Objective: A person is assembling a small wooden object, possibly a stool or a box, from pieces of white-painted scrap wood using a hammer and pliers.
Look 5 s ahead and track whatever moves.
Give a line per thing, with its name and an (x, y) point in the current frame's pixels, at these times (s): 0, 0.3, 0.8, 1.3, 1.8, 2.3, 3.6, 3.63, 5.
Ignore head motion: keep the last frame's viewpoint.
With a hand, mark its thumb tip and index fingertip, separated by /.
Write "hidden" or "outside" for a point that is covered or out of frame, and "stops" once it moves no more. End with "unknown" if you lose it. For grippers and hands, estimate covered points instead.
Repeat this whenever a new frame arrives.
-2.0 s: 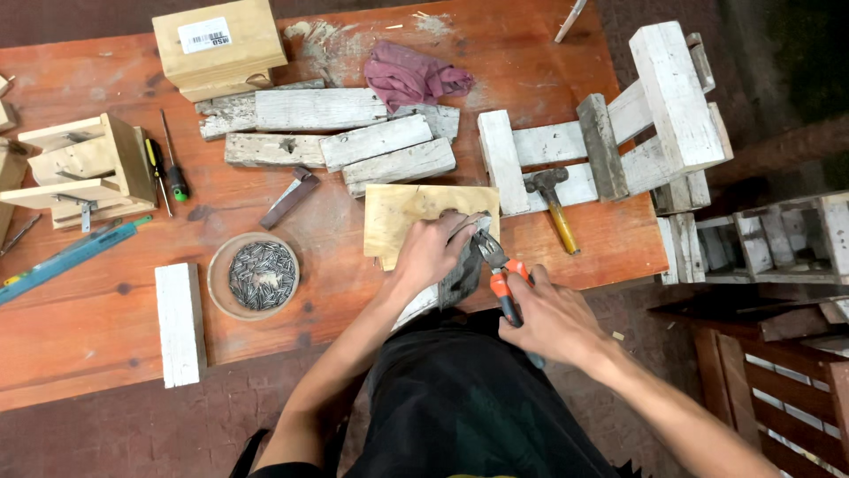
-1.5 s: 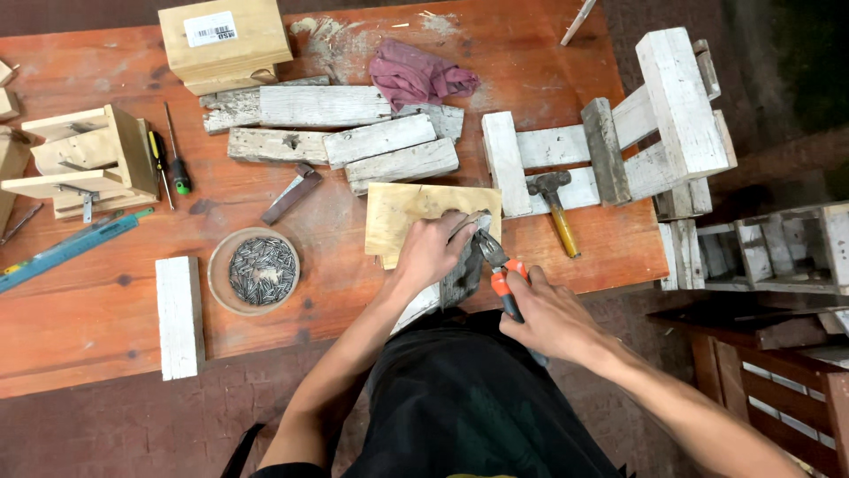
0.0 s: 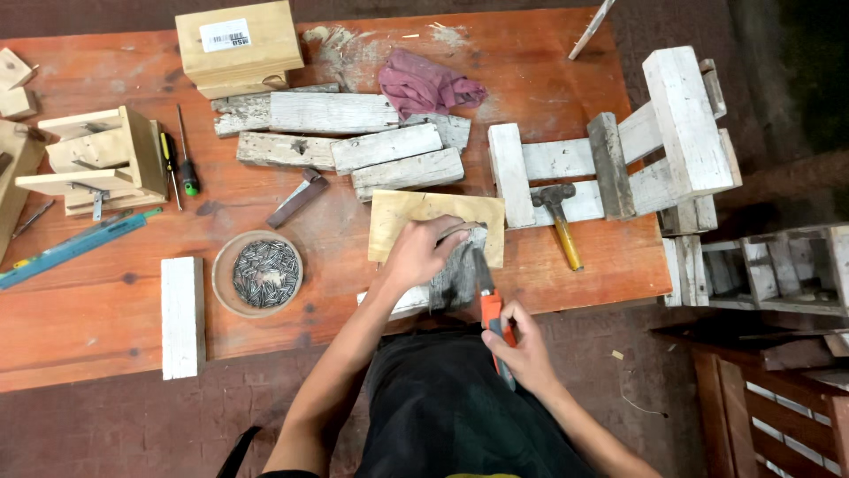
orange-handled pliers: (490, 304) (489, 315) (504, 320) (485, 310) (485, 312) (483, 315) stops
left hand: (462, 232)/(468, 226) (467, 243)/(475, 239) (468, 251)/(471, 237) (471, 246)/(477, 236) (468, 251)/(477, 244) (467, 254)/(471, 243) (470, 263)/(479, 254) stops
right hand: (480, 333)/(503, 325) (488, 340)/(502, 348) (515, 344)/(486, 318) (464, 366)/(482, 360) (471, 357)/(496, 338) (492, 328)/(458, 330) (478, 347)/(472, 352) (477, 346)/(472, 352) (466, 340)/(476, 350)

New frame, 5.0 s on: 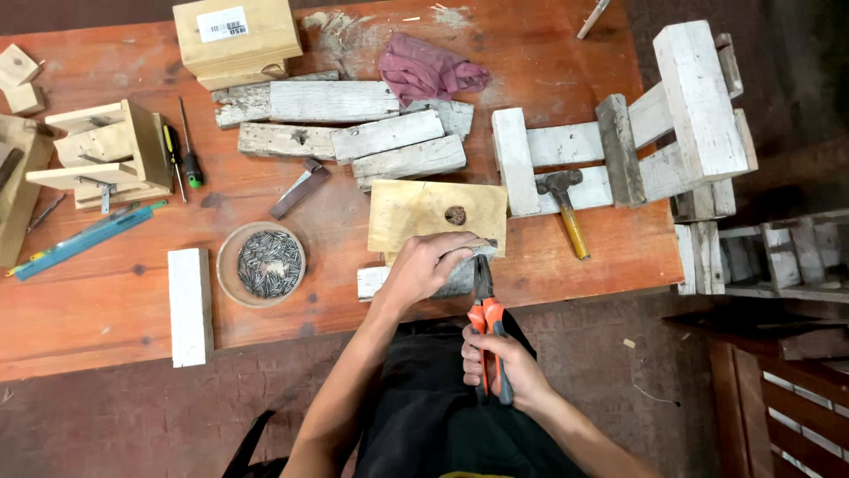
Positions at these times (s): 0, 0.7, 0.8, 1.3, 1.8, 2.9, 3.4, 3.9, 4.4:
orange-handled pliers: (486, 313) (495, 326) (494, 323) (496, 312) (488, 307) (485, 279) (486, 274) (488, 270) (506, 283)
left hand: (470, 250)/(478, 241) (468, 242)/(478, 231) (469, 243)/(478, 231) (468, 245)/(478, 235) (467, 245)/(475, 235) (463, 216)/(470, 210) (455, 212)/(467, 206) (456, 208)/(469, 201) (465, 205)/(478, 200)
right hand: (466, 333)/(476, 342) (491, 349)/(497, 333) (489, 349)/(502, 341) (515, 337)/(488, 320) (513, 333)/(478, 318) (504, 296)/(471, 288) (503, 283)/(486, 286) (488, 284)/(480, 281) (509, 319)/(522, 296)

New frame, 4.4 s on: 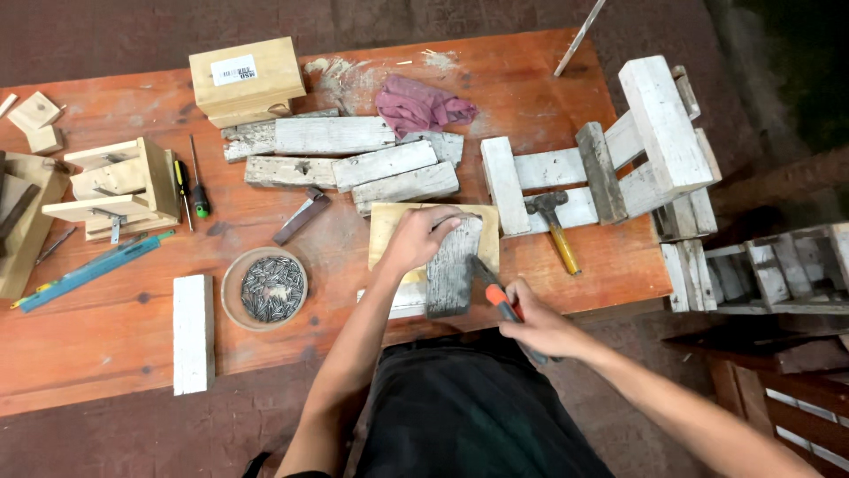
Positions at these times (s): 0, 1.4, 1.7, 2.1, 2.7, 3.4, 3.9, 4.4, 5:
orange-handled pliers: (496, 296) (495, 145) (471, 152) (472, 155) (468, 153) (468, 156) (471, 158) (473, 159) (471, 181)
joined grey and white wood piece: (443, 276) (376, 157) (405, 143) (419, 151) stops
left hand: (454, 222)/(466, 217) (372, 102)/(371, 105) (402, 99)/(405, 98) (434, 108)/(431, 105) (425, 77)/(416, 107) (429, 81)/(413, 106) (429, 84)/(418, 111) (424, 83)/(419, 107) (422, 83)/(416, 108)
right hand: (501, 330)/(512, 307) (502, 185)/(515, 181) (469, 187)/(470, 184) (464, 198)/(480, 192) (457, 200)/(475, 187) (464, 195)/(484, 167) (470, 200)/(488, 181) (476, 198)/(493, 168) (469, 218)/(483, 193)

